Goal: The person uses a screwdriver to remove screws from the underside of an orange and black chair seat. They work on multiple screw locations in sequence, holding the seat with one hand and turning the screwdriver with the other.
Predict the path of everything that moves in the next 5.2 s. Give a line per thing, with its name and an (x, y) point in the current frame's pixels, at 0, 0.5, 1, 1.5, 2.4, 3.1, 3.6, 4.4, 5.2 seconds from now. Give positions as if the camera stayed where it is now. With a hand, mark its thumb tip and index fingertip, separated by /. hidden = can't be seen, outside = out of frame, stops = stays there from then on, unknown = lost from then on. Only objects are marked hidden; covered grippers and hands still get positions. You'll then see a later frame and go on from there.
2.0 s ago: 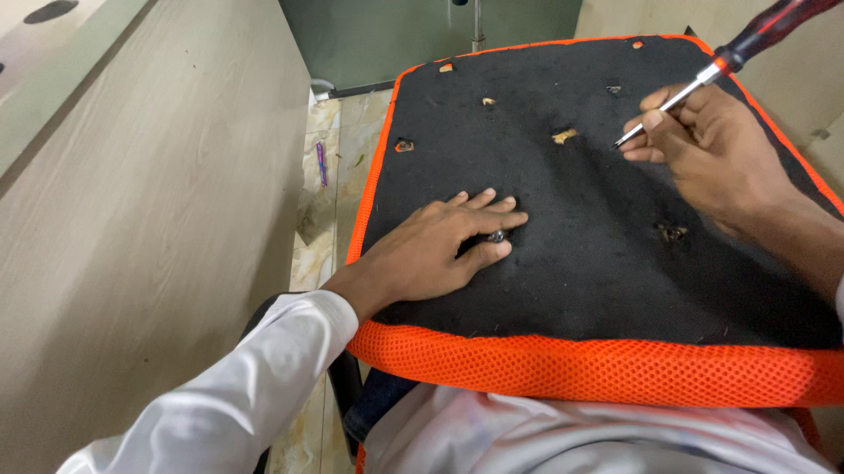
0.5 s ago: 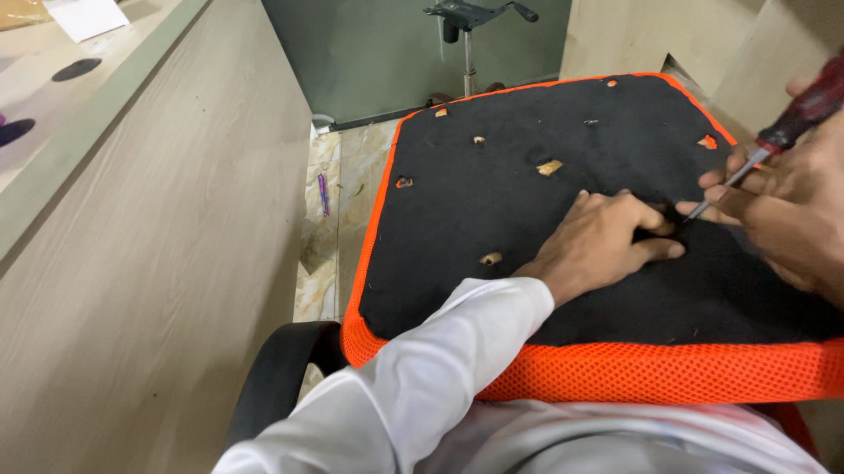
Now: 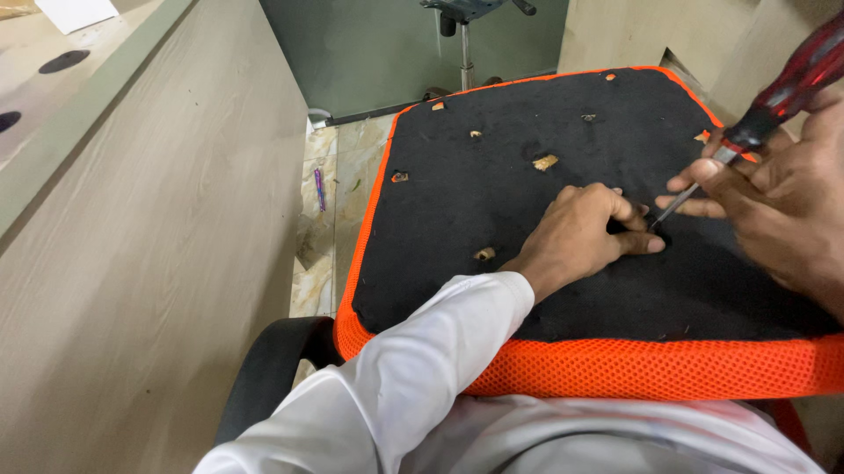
red and black screwdriver: (746, 136) (723, 137) (711, 130) (714, 127) (726, 133) (728, 135) (723, 128) (712, 125) (710, 123)
right hand: (696, 158)/(708, 138) (688, 171)/(742, 103) (672, 179)/(736, 105) (668, 184)/(748, 102) (672, 163)/(717, 123) (685, 126)/(691, 123) (704, 133)/(709, 111) (679, 146)/(699, 110) (705, 140)/(725, 73)

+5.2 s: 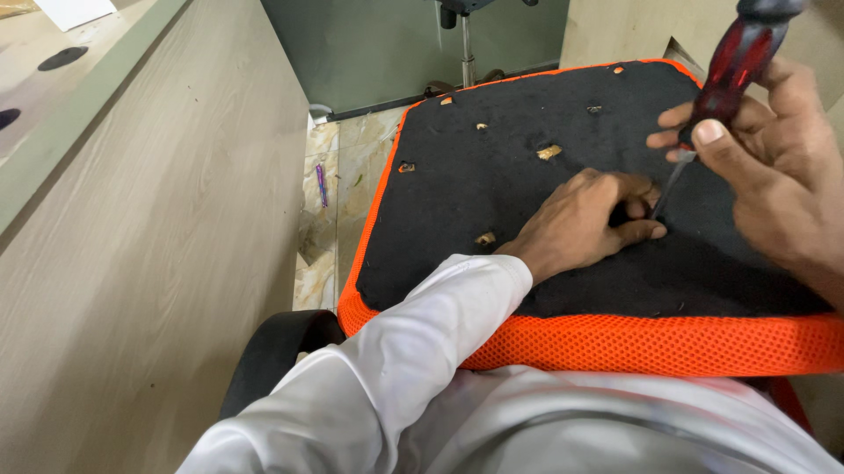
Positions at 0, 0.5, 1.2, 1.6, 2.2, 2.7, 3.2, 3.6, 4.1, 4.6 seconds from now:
red and black screwdriver: (713, 108) (705, 106) (714, 105) (712, 99) (715, 99) (702, 98) (704, 96) (679, 106) (706, 100) (698, 105)
left hand: (666, 235)/(649, 209) (656, 236)/(658, 199) (664, 227)/(678, 213) (664, 224)/(675, 197) (670, 223)/(671, 201) (678, 222)/(663, 208) (683, 224)/(670, 207) (678, 220)/(653, 214) (686, 224)/(675, 208) (689, 223)/(679, 209)
right hand: (709, 126)/(730, 57) (709, 127)/(736, 60) (719, 127)/(746, 53) (713, 126)/(739, 57) (722, 121)/(730, 69) (697, 131)/(687, 95) (697, 131)/(692, 88) (684, 150)/(680, 112) (704, 137)/(697, 96) (698, 139)/(688, 101)

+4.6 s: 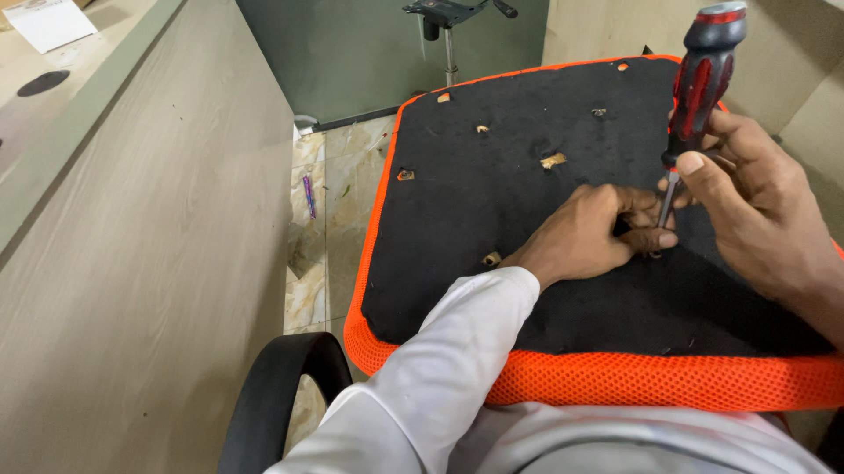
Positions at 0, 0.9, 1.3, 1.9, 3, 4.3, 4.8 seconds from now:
red and black screwdriver: (686, 129) (708, 128) (737, 126) (712, 123) (678, 144) (816, 137) (754, 145)
orange and black chair seat: (580, 221) (587, 207) (586, 212) (594, 208) (621, 215) (638, 225) (643, 229)
left hand: (680, 242)/(669, 226) (688, 240)/(680, 215) (679, 244)/(678, 222) (680, 238)/(680, 221) (665, 241)/(670, 240) (610, 213)/(594, 198) (626, 213)/(611, 206)
right hand: (687, 163)/(676, 124) (705, 164)/(699, 126) (732, 168)/(717, 122) (711, 170)/(701, 125) (681, 177)/(671, 116) (806, 109)/(810, 112) (734, 118)/(747, 117)

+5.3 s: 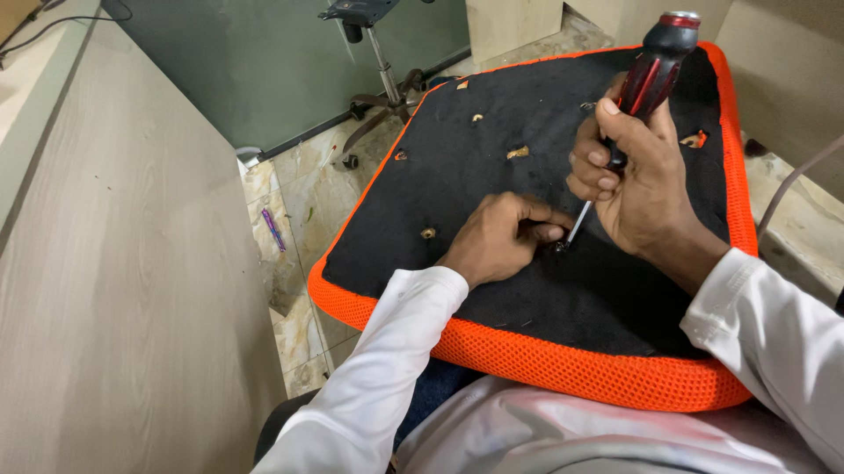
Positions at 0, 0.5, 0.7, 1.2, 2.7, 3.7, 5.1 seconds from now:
red and black screwdriver: (625, 129) (633, 122) (634, 120) (586, 128) (571, 123) (574, 118) (582, 116)
left hand: (558, 233)/(572, 223) (561, 240)/(574, 223) (562, 239)/(574, 226) (552, 237)/(567, 231) (570, 236)/(561, 223) (577, 242)/(568, 228) (577, 247)/(556, 231)
right hand: (607, 105)/(613, 106) (620, 95)/(622, 99) (618, 100)/(622, 94) (572, 132)/(585, 99) (551, 158)/(571, 119) (558, 150)/(568, 91) (568, 127)/(557, 91)

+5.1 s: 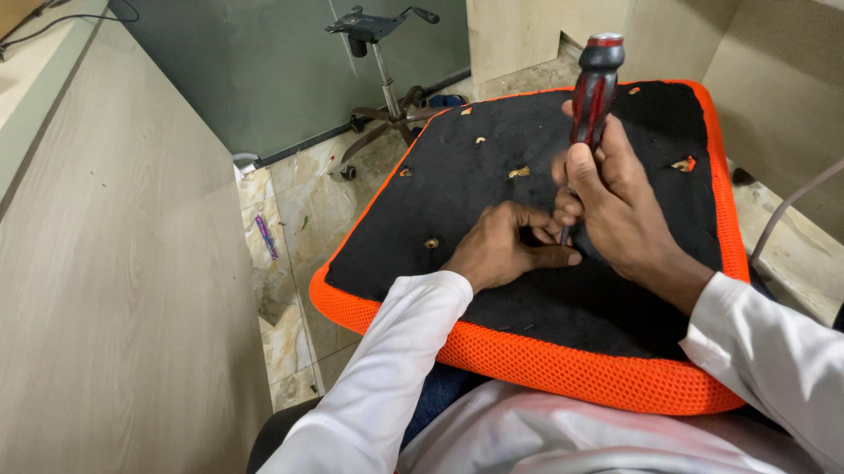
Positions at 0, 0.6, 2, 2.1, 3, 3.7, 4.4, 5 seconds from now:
left hand: (577, 262)/(556, 246) (575, 265)/(564, 253) (575, 262)/(577, 249) (576, 261)/(576, 250) (576, 261)/(580, 245) (577, 244)/(594, 233) (572, 253)/(571, 244) (572, 253)/(581, 244)
right hand: (572, 146)/(562, 112) (559, 146)/(552, 139) (571, 170)/(576, 114) (571, 171)/(574, 120) (571, 163)/(580, 110) (614, 149)/(607, 107) (574, 158)/(572, 125) (612, 144)/(591, 115)

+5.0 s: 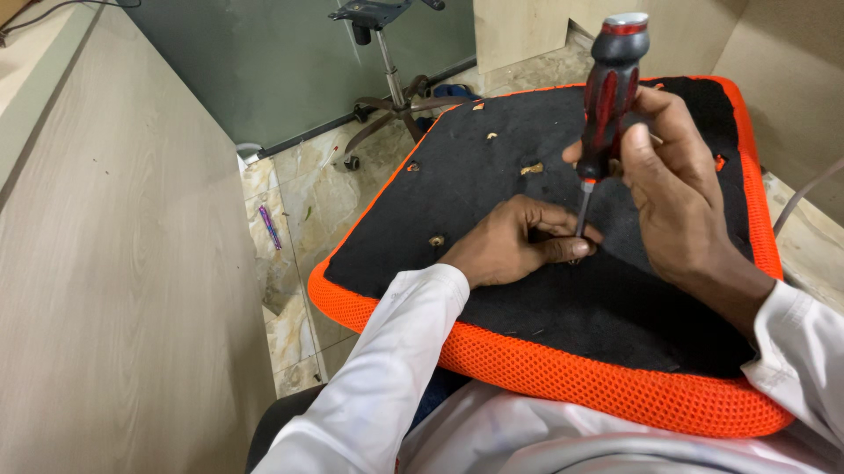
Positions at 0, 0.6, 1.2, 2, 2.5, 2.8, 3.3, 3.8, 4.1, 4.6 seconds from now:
left hand: (586, 252)/(596, 243) (589, 252)/(576, 257) (589, 257)/(587, 254) (586, 274)/(588, 250) (591, 262)/(589, 246) (592, 264)/(588, 245) (588, 254)/(593, 242) (580, 236)/(599, 226) (584, 244)/(589, 231) (583, 239)/(600, 230)
right hand: (634, 138)/(611, 106) (592, 155)/(602, 120) (608, 149)/(606, 120) (592, 154)/(588, 116) (581, 165)/(595, 109) (608, 154)/(601, 105) (612, 141)/(595, 108) (580, 163)/(586, 126) (587, 165)/(591, 117) (608, 154)/(591, 115)

